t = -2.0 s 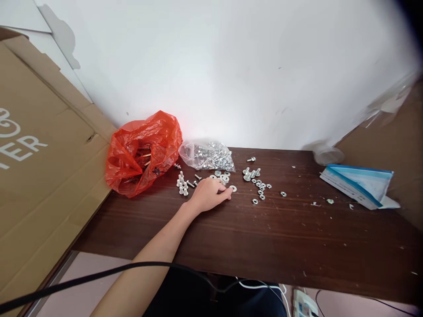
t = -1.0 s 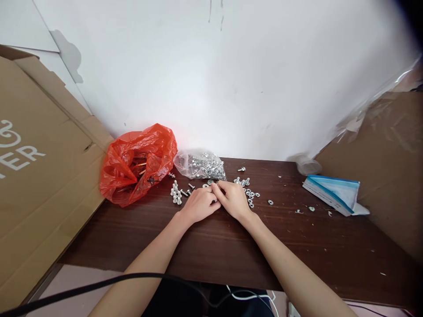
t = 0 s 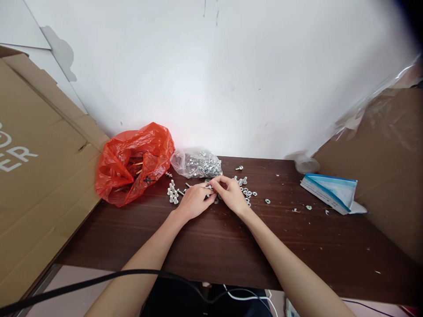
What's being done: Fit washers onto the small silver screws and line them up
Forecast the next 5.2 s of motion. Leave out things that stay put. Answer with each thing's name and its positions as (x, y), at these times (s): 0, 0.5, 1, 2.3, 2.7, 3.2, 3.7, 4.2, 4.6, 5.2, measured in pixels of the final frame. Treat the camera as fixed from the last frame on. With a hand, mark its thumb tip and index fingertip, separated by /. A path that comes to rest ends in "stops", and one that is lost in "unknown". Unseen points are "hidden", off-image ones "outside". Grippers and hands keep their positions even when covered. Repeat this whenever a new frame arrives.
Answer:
left hand: (214, 194)/(214, 202) (212, 195)/(212, 201) (215, 195)/(213, 199) (213, 196)/(212, 198) (214, 196)/(213, 198) (214, 197)/(212, 198) (214, 197)/(213, 198) (212, 196)/(212, 199) (211, 193)/(212, 199) (212, 183)/(213, 182)

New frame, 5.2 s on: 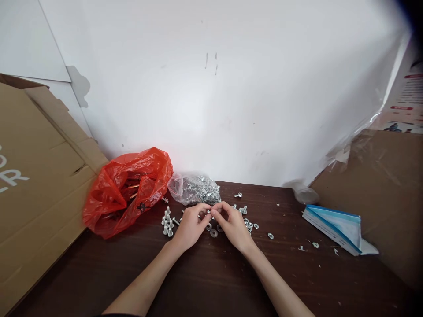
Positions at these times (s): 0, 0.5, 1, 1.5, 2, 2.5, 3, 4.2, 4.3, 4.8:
small silver screw: (208, 212) (209, 212) (212, 213) hidden hidden hidden (214, 216) stops
left hand: (212, 213)/(213, 212) (210, 213)/(210, 216) (212, 216)/(211, 222) (214, 211)/(211, 224) (210, 207)/(205, 221) (214, 217)/(213, 225) (214, 220)/(214, 218) stops
right hand: (212, 209)/(211, 212) (212, 207)/(213, 211) (214, 205)/(220, 225) (216, 208)/(219, 224) (213, 209)/(213, 219) (214, 206)/(220, 231) (217, 205)/(223, 227) stops

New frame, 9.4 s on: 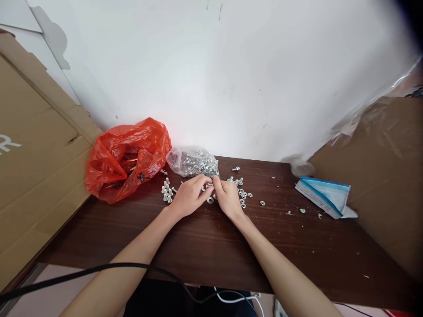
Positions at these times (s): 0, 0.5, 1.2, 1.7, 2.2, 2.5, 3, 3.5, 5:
right hand: (213, 175)/(218, 195) (214, 175)/(216, 196) (213, 175)/(218, 196) (213, 176)/(218, 196) (217, 174)/(219, 195) (215, 174)/(218, 194) (213, 175)/(218, 196) (213, 174)/(218, 195) (210, 178)/(208, 177)

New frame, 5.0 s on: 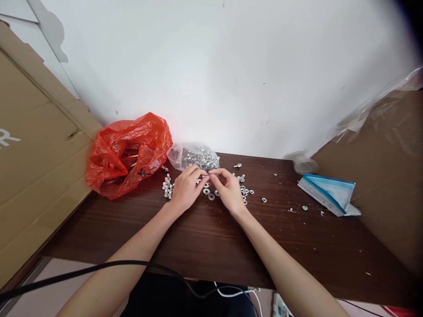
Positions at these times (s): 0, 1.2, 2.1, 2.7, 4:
small silver washer: hidden (216, 170) (212, 173) (214, 171) (211, 176)
right hand: (210, 174)/(209, 173) (220, 168)/(217, 167) (215, 170)/(212, 173) (218, 169)/(212, 171) (209, 175)/(207, 178)

